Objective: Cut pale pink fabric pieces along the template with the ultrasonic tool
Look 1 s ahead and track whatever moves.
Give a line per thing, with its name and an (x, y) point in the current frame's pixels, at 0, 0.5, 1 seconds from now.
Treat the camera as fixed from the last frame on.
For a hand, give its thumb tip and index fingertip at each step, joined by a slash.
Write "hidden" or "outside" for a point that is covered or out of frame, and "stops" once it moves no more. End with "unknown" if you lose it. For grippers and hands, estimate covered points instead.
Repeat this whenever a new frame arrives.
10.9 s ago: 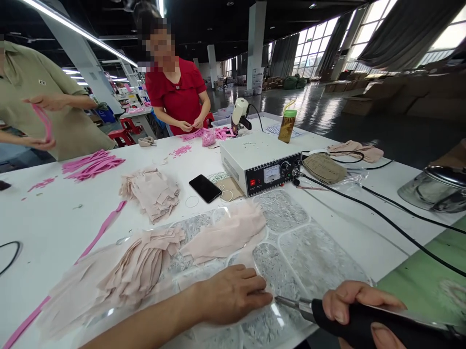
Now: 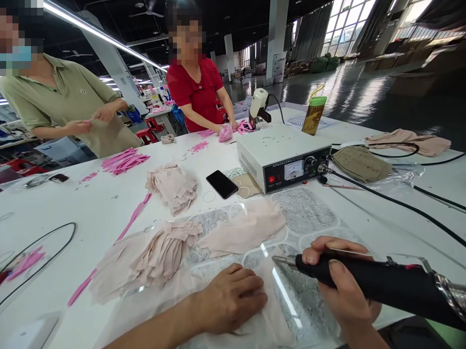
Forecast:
left hand: (261, 305)/(265, 300) (268, 296)/(269, 287) (267, 299)/(269, 287)

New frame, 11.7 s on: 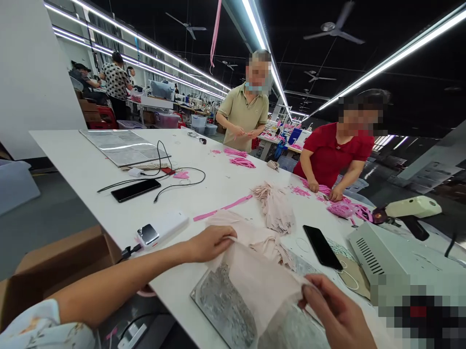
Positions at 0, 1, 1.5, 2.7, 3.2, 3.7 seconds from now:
sheer pale pink fabric piece: (261, 279) (356, 319) (349, 314) (312, 343) outside outside
left hand: (229, 239)/(235, 241) (302, 288)/(307, 292) (320, 297)/(320, 286) (254, 326)/(257, 339) outside outside
right hand: (302, 268)/(297, 279) outside (369, 348)/(373, 339) outside outside unknown

